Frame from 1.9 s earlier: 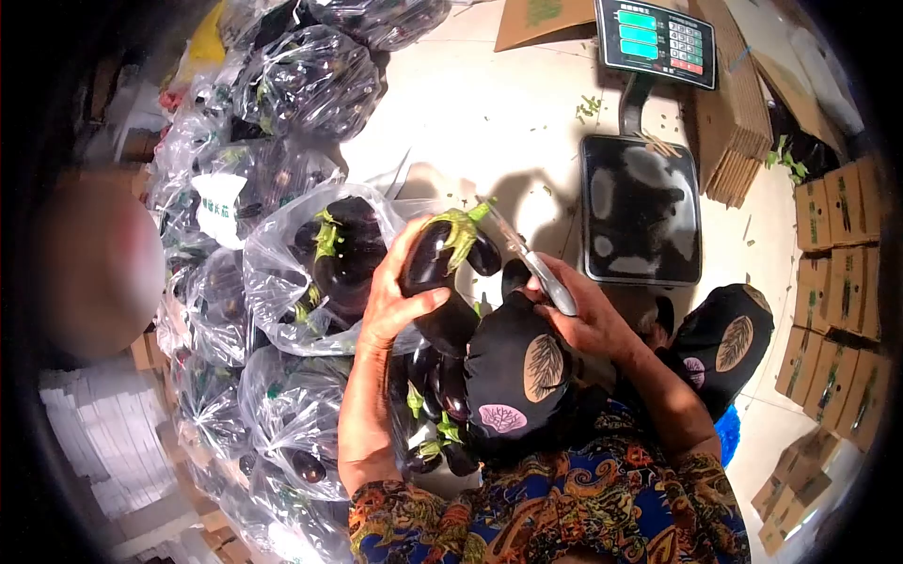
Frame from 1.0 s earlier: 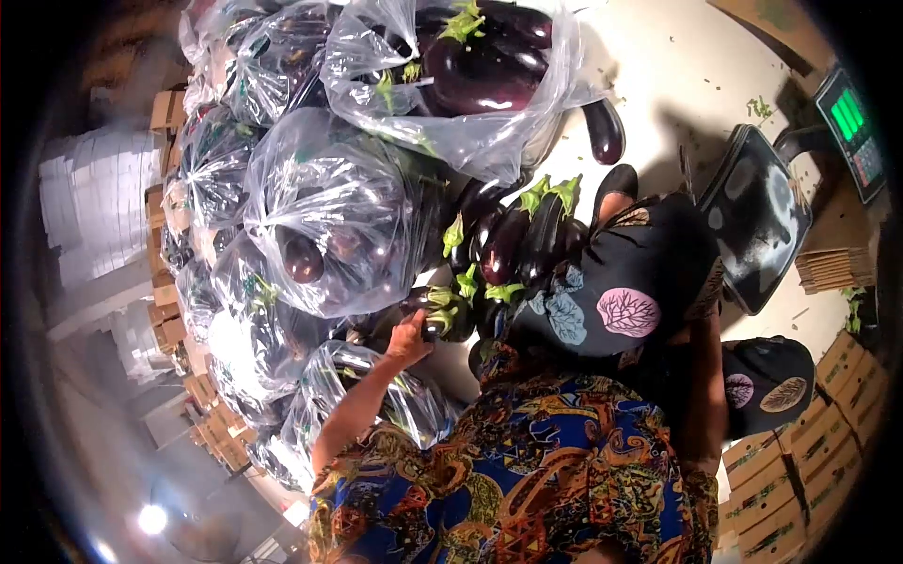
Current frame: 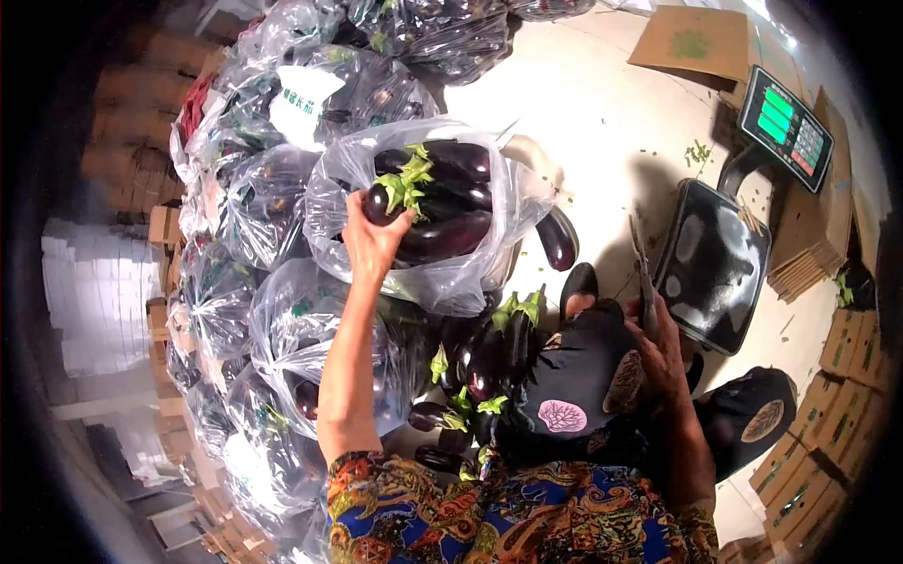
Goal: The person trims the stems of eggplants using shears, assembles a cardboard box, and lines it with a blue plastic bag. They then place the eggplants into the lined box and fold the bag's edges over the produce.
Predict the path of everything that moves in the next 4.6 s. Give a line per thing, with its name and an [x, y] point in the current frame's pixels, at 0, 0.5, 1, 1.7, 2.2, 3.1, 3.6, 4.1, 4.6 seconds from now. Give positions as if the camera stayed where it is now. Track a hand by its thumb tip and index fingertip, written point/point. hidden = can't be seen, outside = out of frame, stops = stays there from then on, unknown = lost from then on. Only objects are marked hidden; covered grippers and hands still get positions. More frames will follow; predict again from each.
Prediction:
metal shears: [645, 279] [660, 283] [673, 297] [651, 278] [653, 293] [652, 275] [653, 276] [640, 274] [638, 272]
purple eggplant: [384, 202] [572, 216] [590, 232] [427, 419] stops
large purple eggplant: hidden hidden hidden hidden hidden [352, 187] [356, 196] [464, 172] [518, 181]
left hand: [412, 213]/[370, 193] [593, 236]/[570, 166] [606, 250]/[592, 182] [429, 455]/[440, 431] [439, 276]/[435, 260] [354, 211]/[335, 202] [353, 201]/[364, 208] [474, 192]/[496, 182] [527, 200]/[545, 192]
right hand: [632, 323]/[638, 287] [658, 339]/[667, 270] [648, 318]/[664, 298] [643, 335]/[651, 298] [640, 326]/[646, 302] [636, 308]/[640, 293] [639, 316]/[643, 294] [637, 324]/[651, 265] [642, 326]/[676, 265]

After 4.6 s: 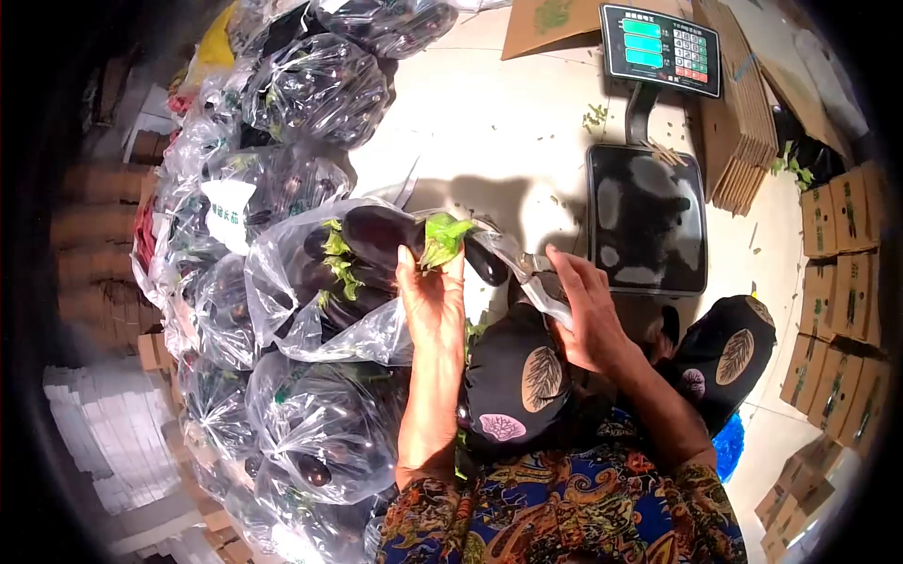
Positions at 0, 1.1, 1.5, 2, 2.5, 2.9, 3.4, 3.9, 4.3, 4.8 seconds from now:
metal shears: [525, 271] [568, 265] [581, 269] [570, 270] [530, 271] [531, 281] [539, 283] [567, 271] [549, 279] [548, 286]
large purple eggplant: [387, 237] [430, 380] [429, 398] stops
purple eggplant: hidden [332, 317] [332, 317] [342, 310] [372, 323] [458, 305] [450, 305] [443, 349] [461, 423] [462, 422]
left hand: [398, 251]/[420, 234] [429, 408]/[405, 379] [361, 350]/[351, 338] [339, 301]/[315, 303] [374, 298]/[351, 244] [472, 293]/[464, 231] [464, 289]/[480, 238] [450, 326]/[455, 276] [465, 411]/[458, 373] [479, 394]/[475, 365]
right hand: [557, 317]/[555, 250] [567, 307]/[571, 280] [572, 305]/[582, 274] [564, 310]/[573, 274] [541, 313]/[533, 263] [562, 324]/[542, 260] [576, 324]/[555, 263] [572, 300]/[568, 258] [560, 318]/[557, 275] [565, 306]/[559, 277]

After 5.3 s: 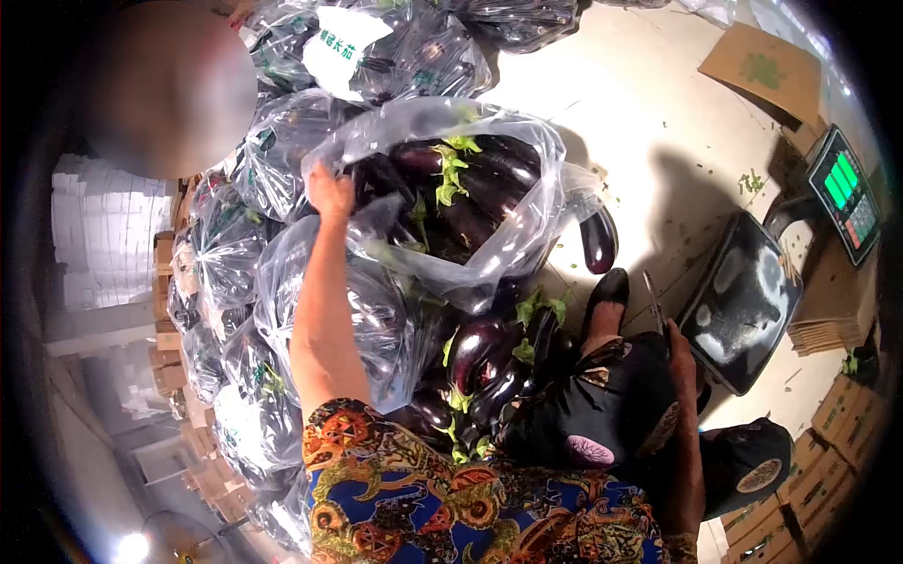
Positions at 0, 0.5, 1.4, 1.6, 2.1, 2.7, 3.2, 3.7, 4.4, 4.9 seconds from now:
metal shears: [657, 313] [661, 307] [703, 331] [712, 344] hidden [723, 441] [709, 485] [689, 499] hidden hidden
purple eggplant: [353, 180] [352, 187] [495, 247] [497, 320] [464, 398] hidden hidden hidden hidden hidden
open clear plastic bag of eggplants: [444, 197] [449, 197] [565, 235] stops
left hand: [340, 176]/[325, 163] [362, 200]/[330, 181] [498, 270]/[485, 242] [483, 368]/[468, 296] [476, 409]/[454, 372] [508, 409]/[497, 364] [563, 414]/[567, 365] [564, 410]/[567, 360] [534, 419]/[517, 371] [551, 403]/[532, 361]
right hand: [658, 361]/[674, 316] [662, 357]/[675, 312] [689, 379]/[720, 332] [695, 380]/[718, 342] [812, 491]/[841, 470] [707, 444]/[717, 450] [695, 482]/[701, 493] [679, 492]/[680, 511] [669, 487]/[676, 483] [680, 484]/[681, 480]

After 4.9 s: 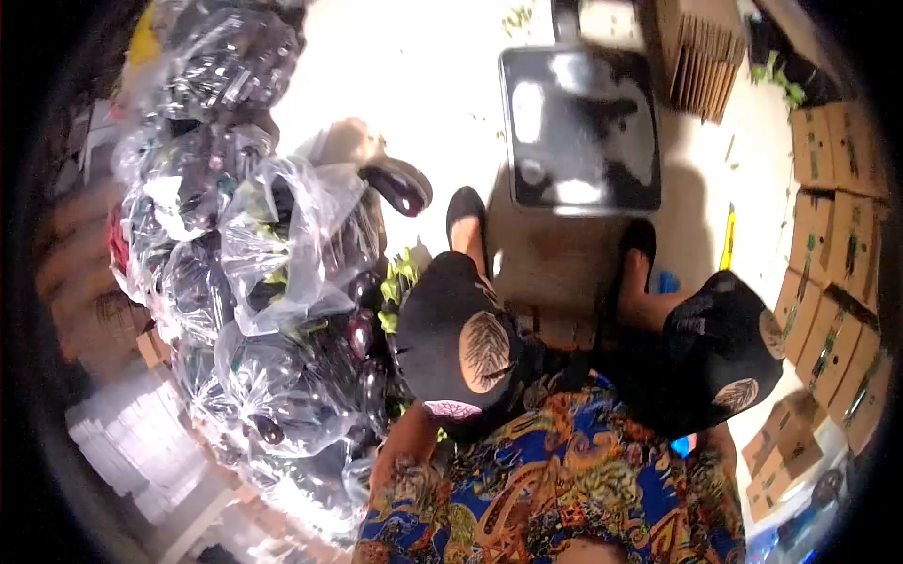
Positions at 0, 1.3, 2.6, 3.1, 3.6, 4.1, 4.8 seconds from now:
curved purple eggplant: [398, 185] [440, 203] [449, 213] [489, 257] stops
cardboard box: hidden [733, 11] hidden [733, 175] [668, 183] [685, 242] [713, 239]
left hand: [456, 351]/[423, 325] [471, 233]/[465, 210] [446, 232]/[446, 205] [532, 107]/[484, 37] outside [563, 123]/[502, 97] [611, 182]/[576, 162]
right hand: [671, 339]/[671, 332] [742, 31]/[741, 39] [861, 265]/[859, 258] [773, 377]/[784, 346] [765, 324]/[740, 290] [766, 193]/[764, 177] [816, 220]/[821, 202]

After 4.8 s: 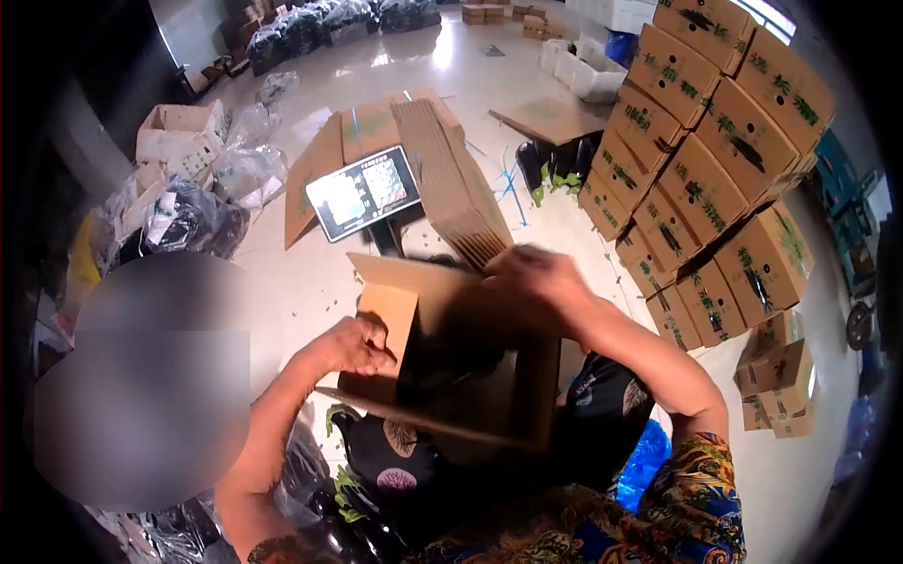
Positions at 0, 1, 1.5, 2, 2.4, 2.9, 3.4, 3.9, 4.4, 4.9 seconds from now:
cardboard box: [451, 352] [448, 328] [441, 344] [441, 342] [447, 341] [418, 340] [431, 350] [438, 347] [413, 354] [410, 354]
yellow tape dispenser: hidden hidden hidden hidden hidden [622, 370] [622, 370] [622, 370] [600, 402] [618, 362]
left hand: [394, 360]/[369, 358] [372, 309]/[343, 276] [320, 300]/[337, 293] [371, 288]/[366, 282] [353, 296]/[354, 287] [331, 293]/[330, 294] [343, 292]/[338, 293] [341, 291]/[338, 296] [331, 290]/[327, 294] [331, 294]/[329, 296]
right hand: [500, 288]/[500, 275] [443, 333]/[416, 318] [480, 364]/[466, 312] [459, 325]/[468, 276] [507, 301]/[502, 277] [568, 320]/[568, 301] [485, 303]/[494, 283] [493, 322]/[504, 279] [611, 395]/[616, 387] [633, 364]/[637, 351]

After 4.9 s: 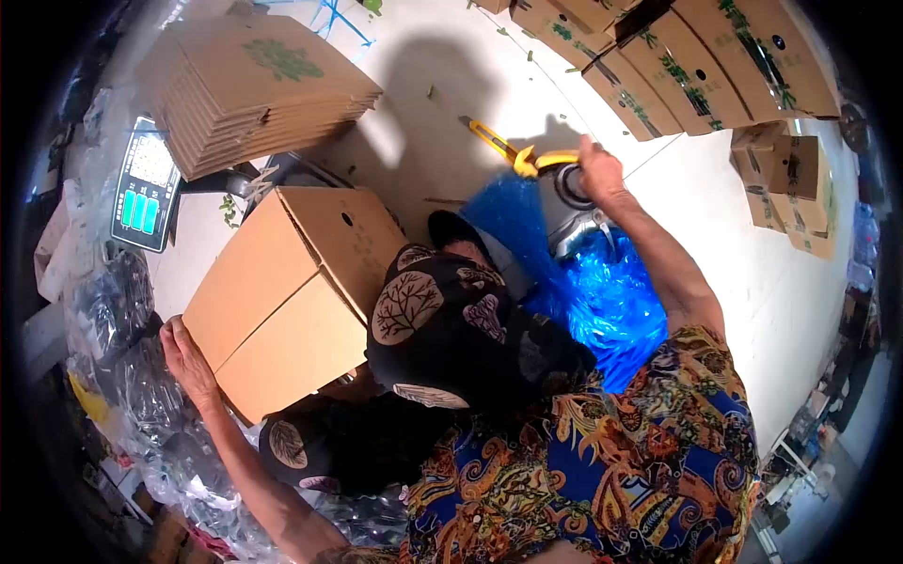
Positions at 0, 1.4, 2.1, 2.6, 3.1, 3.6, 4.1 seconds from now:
cardboard box: [289, 299] [300, 281] [296, 287] [308, 291] stops
yellow tape dispenser: [562, 172] [354, 153] [179, 389] [192, 376] [192, 379] [195, 386] [196, 386]
left hand: [179, 323]/[182, 322] [187, 312]/[194, 308] [185, 330]/[189, 325] [152, 383]/[172, 356] [185, 361]/[201, 355] [183, 374]/[192, 381] [208, 353]/[224, 359]
right hand: [586, 168]/[586, 149] [481, 99]/[464, 41] [251, 340]/[203, 303] [266, 343]/[208, 314] [262, 351]/[205, 321] [251, 366]/[203, 327] [243, 364]/[201, 340]

